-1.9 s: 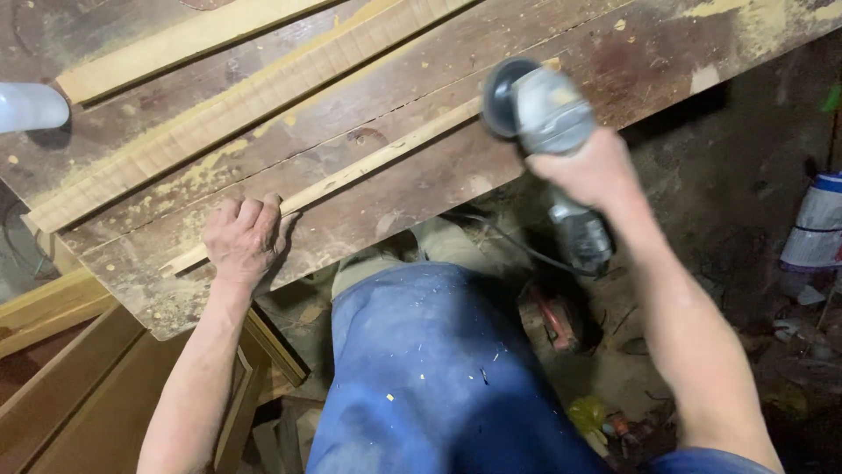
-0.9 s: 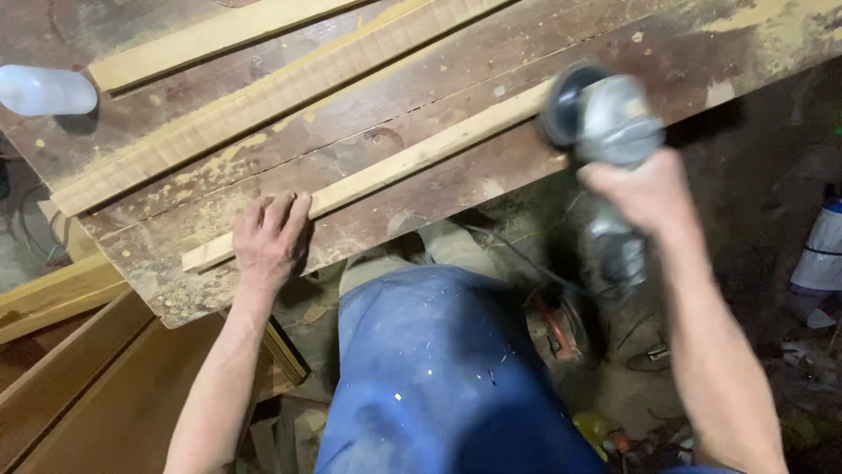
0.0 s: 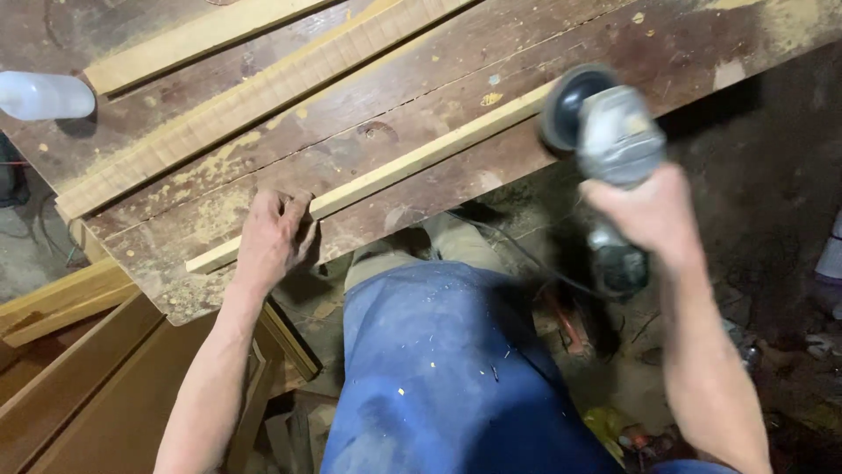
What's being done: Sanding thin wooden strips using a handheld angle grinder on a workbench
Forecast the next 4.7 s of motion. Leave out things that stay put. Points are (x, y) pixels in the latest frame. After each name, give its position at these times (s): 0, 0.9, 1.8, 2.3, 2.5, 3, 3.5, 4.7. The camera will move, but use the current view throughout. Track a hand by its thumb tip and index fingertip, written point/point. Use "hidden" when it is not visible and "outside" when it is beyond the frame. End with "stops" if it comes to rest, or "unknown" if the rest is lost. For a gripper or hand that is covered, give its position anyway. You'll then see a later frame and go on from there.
grey angle grinder: (613, 165) (602, 170) (665, 153) (482, 199) (614, 161) (673, 164) (626, 174) (631, 249)
thin pale wooden strip: (384, 174) (391, 185) (403, 176) (397, 171) (395, 172) (456, 118) (436, 137) (460, 132)
left hand: (310, 220)/(302, 193) (311, 227)/(317, 209) (319, 227)/(319, 207) (325, 218)/(325, 187) (329, 216)/(325, 187) (375, 169)/(374, 148) (539, 279)/(550, 228) (303, 239)/(310, 230)
right hand: (587, 189)/(600, 181) (576, 188)/(597, 175) (615, 165)/(637, 159) (473, 225)/(498, 190) (584, 179)/(598, 161) (673, 157)/(664, 145) (659, 158)/(623, 141) (628, 257)/(620, 232)

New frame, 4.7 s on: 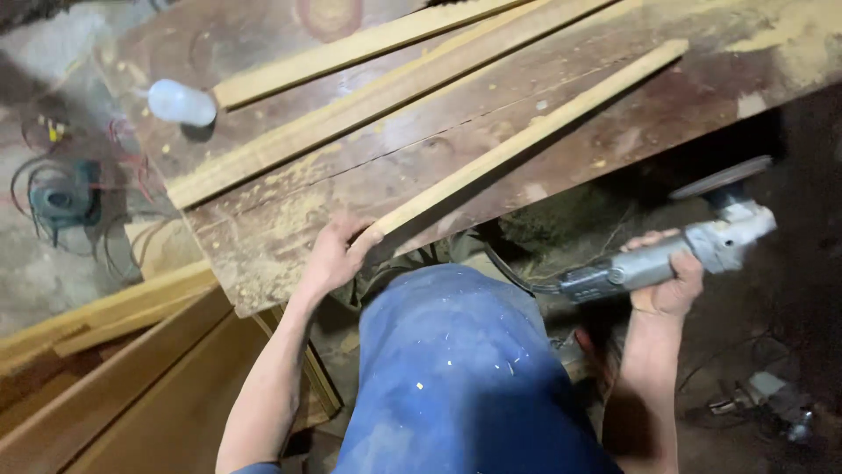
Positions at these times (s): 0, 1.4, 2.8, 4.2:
grey angle grinder: (678, 250) (713, 282) (490, 197) (678, 97)
thin pale wooden strip: (513, 149) (642, 220) (478, 146) (487, 150)
left hand: (378, 230)/(381, 226) (595, 394)/(579, 366) (393, 216)/(388, 219) (349, 196)/(338, 218)
right hand: (675, 256)/(665, 236) (704, 287)/(697, 272) (477, 226)/(491, 194) (647, 103)/(656, 100)

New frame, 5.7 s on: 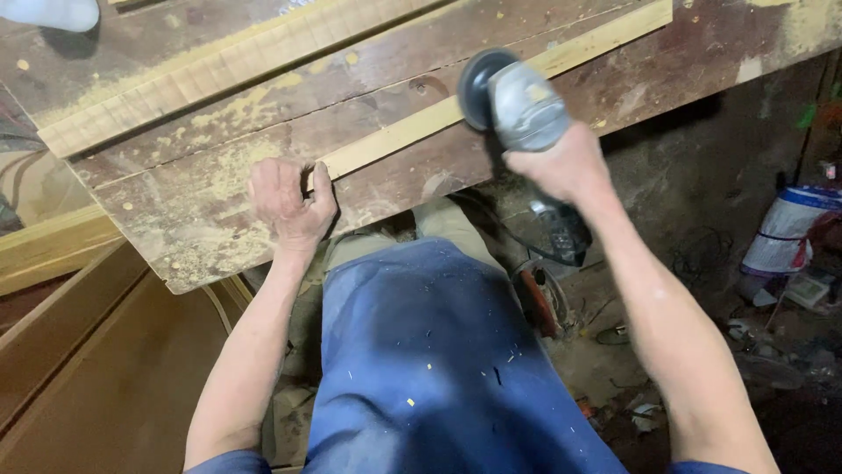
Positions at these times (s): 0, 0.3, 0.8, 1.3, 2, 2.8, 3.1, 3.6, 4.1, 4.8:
grey angle grinder: (537, 145) (508, 147) (454, 176) (583, 126) (688, 95) (700, 94) (598, 145) (673, 111) (736, 154) (701, 194)
thin pale wooden strip: (454, 111) (457, 111) (450, 109) (460, 106) (467, 104) (481, 101) (475, 115) (485, 109) (535, 84) (430, 131)
left hand: (317, 166)/(309, 173) (309, 171)/(303, 173) (311, 168)/(301, 167) (333, 166)/(312, 176) (342, 177)/(316, 156) (339, 200)/(334, 176) (341, 197)/(336, 170) (348, 195)/(341, 171) (583, 69)/(561, 57) (357, 160)/(367, 184)
right hand: (505, 167)/(524, 148) (476, 168)/(498, 150) (424, 203)/(456, 173) (551, 141)/(571, 126) (655, 112)/(665, 100) (664, 96)/(679, 79) (588, 180)/(597, 161) (649, 125)/(660, 112) (714, 158)/(710, 165) (674, 196)/(684, 196)

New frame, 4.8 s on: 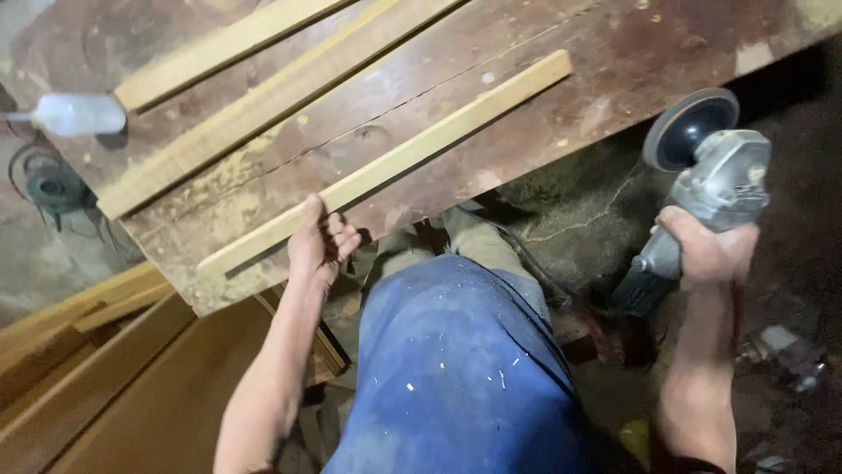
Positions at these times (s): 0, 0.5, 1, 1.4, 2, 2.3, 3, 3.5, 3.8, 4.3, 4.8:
grey angle grinder: (695, 204) (439, 198) (598, 104) (516, 141) (603, 110) (608, 98) (461, 167) (515, 156) (633, 113) (462, 200) (592, 155)
left hand: (322, 197)/(331, 218) (336, 217)/(311, 201) (335, 214)/(312, 202) (335, 214)/(312, 201) (336, 214)/(315, 201) (336, 212)/(314, 200) (335, 214)/(310, 202) (334, 215)/(311, 203) (333, 212)/(310, 194) (328, 215)/(317, 190) (327, 215)/(314, 198)
right hand: (662, 209)/(677, 208) (427, 224)/(460, 192) (562, 124)/(585, 106) (475, 171)/(521, 147) (567, 128)/(596, 112) (578, 109)/(597, 101) (430, 196)/(473, 171) (487, 182)/(521, 159) (598, 115)/(612, 106) (447, 232)/(485, 203) (554, 173)/(578, 154)

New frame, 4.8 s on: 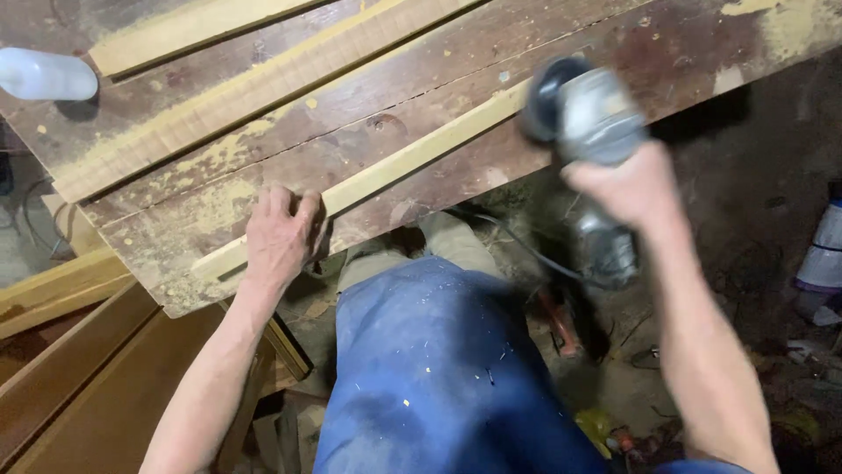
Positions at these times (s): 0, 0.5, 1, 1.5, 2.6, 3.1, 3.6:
grey angle grinder: (599, 158) (497, 196) (432, 213) (682, 131) (518, 218) (546, 155) (572, 143)
thin pale wooden strip: (388, 170) (385, 160) (390, 154) (395, 151) (351, 81) stops
thin pale wooden strip: (237, 12) (237, 12) (237, 12) (237, 12) (426, 153) (419, 163) (430, 159)
left hand: (323, 211)/(310, 193) (315, 205)/(313, 189) (324, 208)/(318, 181) (327, 192)/(322, 162) (339, 206)/(317, 178) (319, 214)/(296, 196) (319, 207)/(299, 190)
right hand: (565, 174)/(583, 158) (483, 227)/(505, 194) (434, 234)/(456, 211) (654, 129)/(658, 134) (493, 241)/(516, 215) (514, 186)/(545, 167) (547, 160)/(554, 153)

